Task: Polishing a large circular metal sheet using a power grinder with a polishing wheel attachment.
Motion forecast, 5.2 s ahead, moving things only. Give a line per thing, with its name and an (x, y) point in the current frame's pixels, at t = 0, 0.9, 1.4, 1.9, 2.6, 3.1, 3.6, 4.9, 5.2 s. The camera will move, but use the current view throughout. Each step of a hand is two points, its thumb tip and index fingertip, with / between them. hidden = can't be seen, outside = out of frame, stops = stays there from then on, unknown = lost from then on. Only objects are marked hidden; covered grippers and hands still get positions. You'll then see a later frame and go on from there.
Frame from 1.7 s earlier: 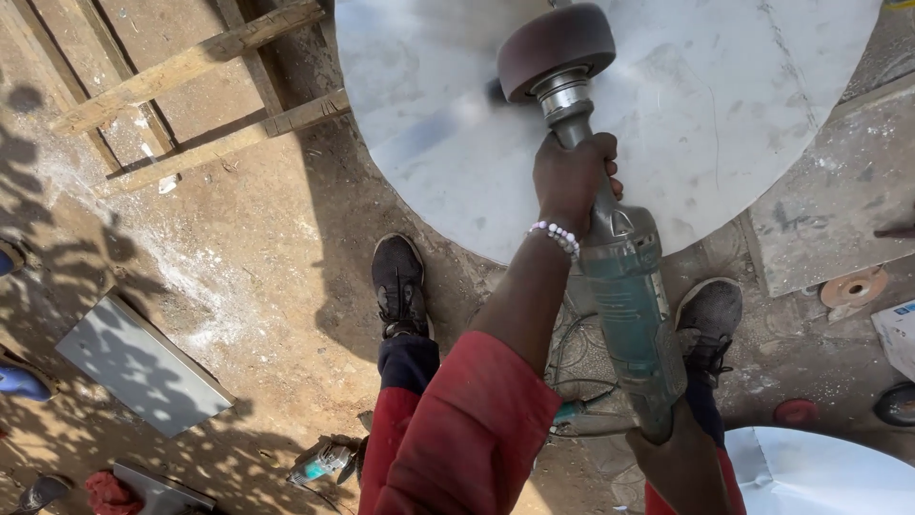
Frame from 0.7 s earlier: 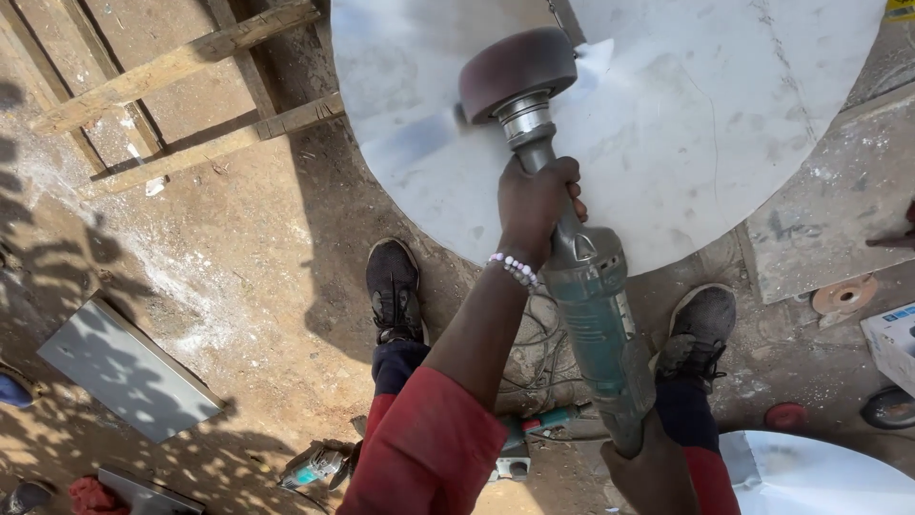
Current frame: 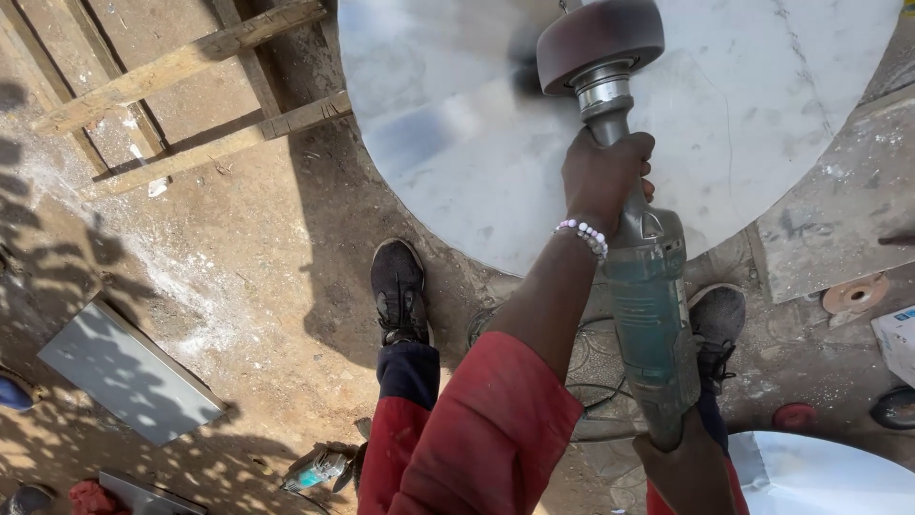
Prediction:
teal power grinder with polishing wheel: (639, 243) (583, 258) (549, 272) (447, 288) (505, 268) (611, 246) (434, 274) (563, 246) (402, 264)
left hand: (635, 153)/(622, 148) (574, 169)/(563, 162) (527, 184)/(513, 178) (425, 207)/(408, 204) (488, 182)/(473, 178) (595, 151)/(584, 148) (406, 187)/(389, 182) (558, 152)/(549, 146) (383, 174)/(370, 169)
right hand: (638, 443)/(669, 411) (598, 450)/(627, 418) (583, 461)/(613, 419) (522, 463)/(551, 414) (548, 452)/(574, 407) (604, 441)/(634, 421) (508, 452)/(528, 413) (557, 453)/(590, 431) (477, 450)/(495, 421)

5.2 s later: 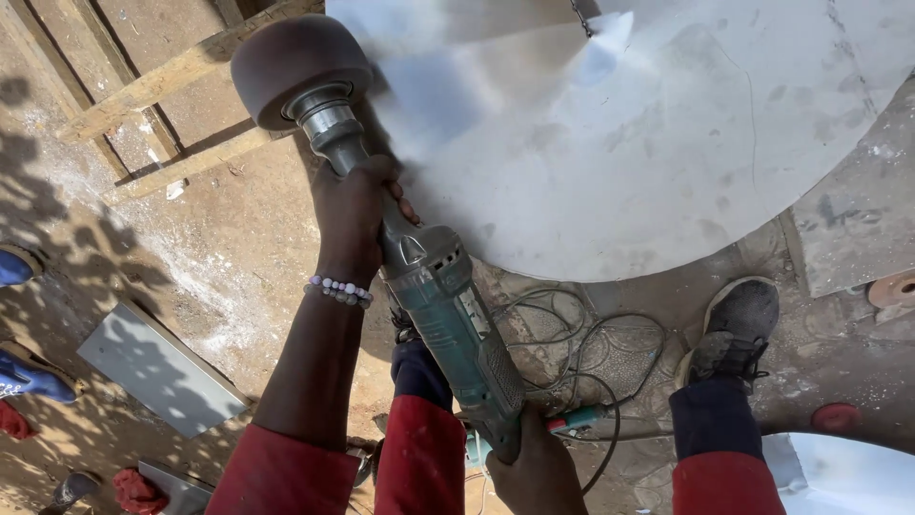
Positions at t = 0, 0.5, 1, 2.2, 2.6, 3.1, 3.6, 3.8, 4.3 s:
teal power grinder with polishing wheel: (423, 262) (588, 241) (534, 250) (497, 240) (502, 245) (421, 220) (592, 250) (495, 228) (570, 247)
left hand: (402, 172)/(388, 167) (582, 137)/(569, 134) (517, 149)/(502, 140) (504, 133)/(487, 124) (498, 140)/(482, 129) (421, 111)/(407, 100) (602, 145)/(593, 140) (506, 116)/(492, 111) (583, 141)/(573, 132)
right hand: (502, 447)/(520, 418) (575, 447)/(603, 432) (543, 452)/(578, 421) (493, 445)/(528, 410) (502, 454)/(534, 419) (440, 434)/(467, 396) (532, 459)/(563, 450) (479, 442)/(508, 423) (508, 457)/(536, 439)

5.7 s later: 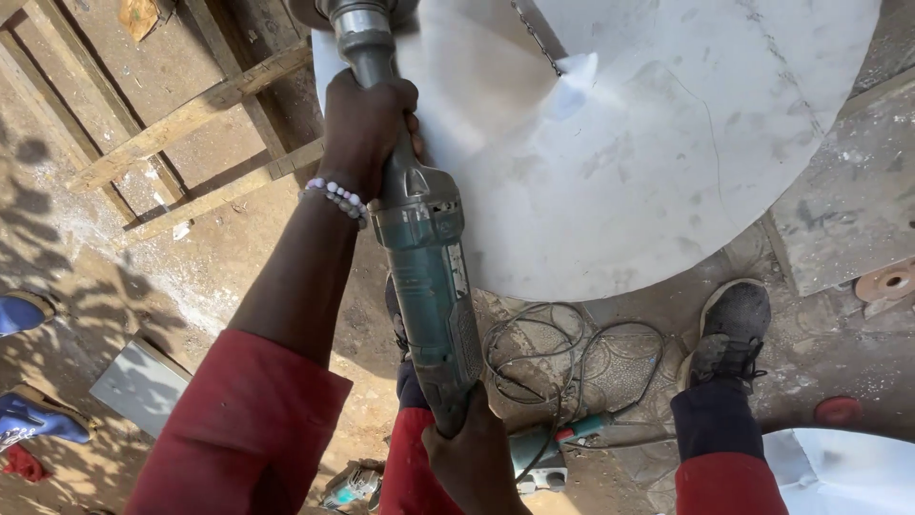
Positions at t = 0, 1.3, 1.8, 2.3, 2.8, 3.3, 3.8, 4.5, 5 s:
teal power grinder with polishing wheel: (416, 207) (443, 390) (422, 364) (520, 320) (609, 211) (485, 279) (565, 226) (483, 268) (531, 253)
large circular metal sheet with weld seam: (578, 86) (606, 104) (574, 39) (535, 41) stops
left hand: (415, 103)/(403, 102) (416, 336)/(403, 345) (386, 324)/(374, 329) (482, 227)/(464, 228) (591, 117)/(584, 117) (445, 208)/(429, 209) (528, 143)/(516, 144) (438, 192)/(420, 192) (495, 170)/(479, 168)
right hand: (435, 430)/(456, 390) outside (666, 244)/(654, 247) unknown

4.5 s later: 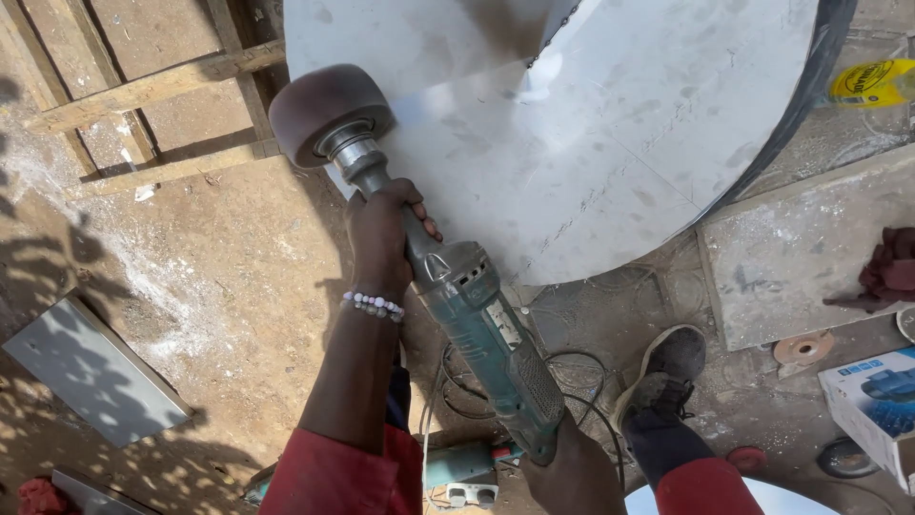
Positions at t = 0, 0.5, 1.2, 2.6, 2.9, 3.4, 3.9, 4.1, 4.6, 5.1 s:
teal power grinder with polishing wheel: (452, 276) (499, 269) (560, 251) (546, 256) (484, 261) (529, 250) (383, 271) (446, 266) (435, 253) (556, 247)
left hand: (421, 196)/(404, 194) (478, 186)/(463, 181) (551, 164)/(540, 159) (525, 168)/(517, 162) (469, 174)/(460, 168) (511, 161)/(504, 158) (356, 183)/(337, 180) (417, 177)/(406, 172) (419, 164)/(406, 160) (539, 149)/(536, 146)
right hand: (525, 455)/(552, 415) (536, 450)/(565, 418) (549, 443)/(586, 430) (543, 444)/(572, 443) (501, 447)/(528, 430) (525, 442)/(555, 436) (446, 460)/(467, 433) (485, 456)/(510, 434) (464, 450)/(488, 426) (534, 443)/(564, 440)

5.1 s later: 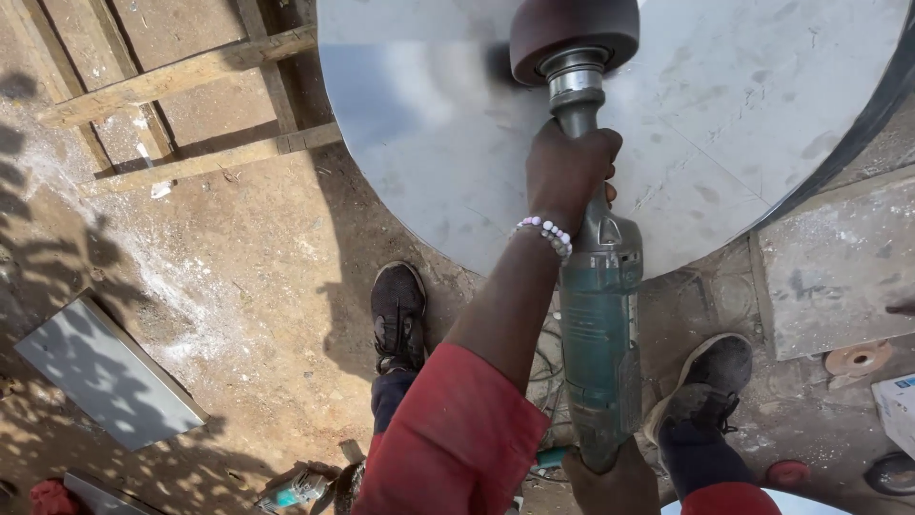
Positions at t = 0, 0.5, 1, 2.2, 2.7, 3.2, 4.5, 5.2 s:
teal power grinder with polishing wheel: (600, 252) (413, 252) (554, 253) (438, 243) (504, 246) (561, 241) (413, 251) (415, 241)
left hand: (596, 148)/(590, 145) (388, 158)/(373, 152) (562, 151)/(553, 148) (417, 145)/(403, 139) (506, 145)/(496, 141) (557, 140)/(550, 135) (396, 153)/(381, 146) (413, 145)/(400, 135)
right hand: (570, 455)/(599, 451) (468, 455)/(490, 436) (523, 456)/(553, 449) (480, 449)/(500, 432) (502, 448)/(526, 441) (536, 446)/(566, 441) (446, 450)/(473, 424) (442, 442)/(462, 417)

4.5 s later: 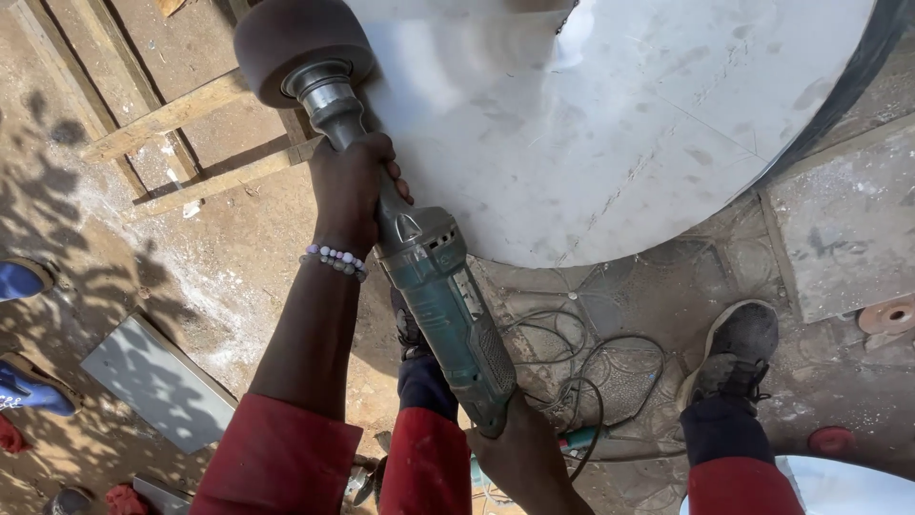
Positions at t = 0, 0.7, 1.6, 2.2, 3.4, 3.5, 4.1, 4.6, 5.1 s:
teal power grinder with polishing wheel: (420, 245) (422, 235) (375, 221) (501, 226) (446, 213) (519, 220) (367, 216) (457, 369) (491, 322)
large circular metal sheet with weld seam: (572, 51) (572, 51) (572, 51) (572, 51) (572, 51) (572, 51) (572, 51) (581, 58) (665, 75)
left hand: (394, 152)/(379, 147) (409, 143)/(396, 135) (353, 128)/(341, 121) (499, 115)/(488, 110) (437, 111)/(427, 103) (519, 114)/(513, 106) (340, 117)/(322, 113) (422, 286)/(411, 302) (464, 233)/(452, 241)
right hand: (472, 434)/(496, 409) (467, 427)/(485, 403) (434, 417)/(448, 393) (494, 421)/(513, 418) (460, 416)/(476, 408) (491, 420)/(509, 415) (430, 400)/(440, 362) (611, 265)/(602, 268) (581, 476)/(599, 434)

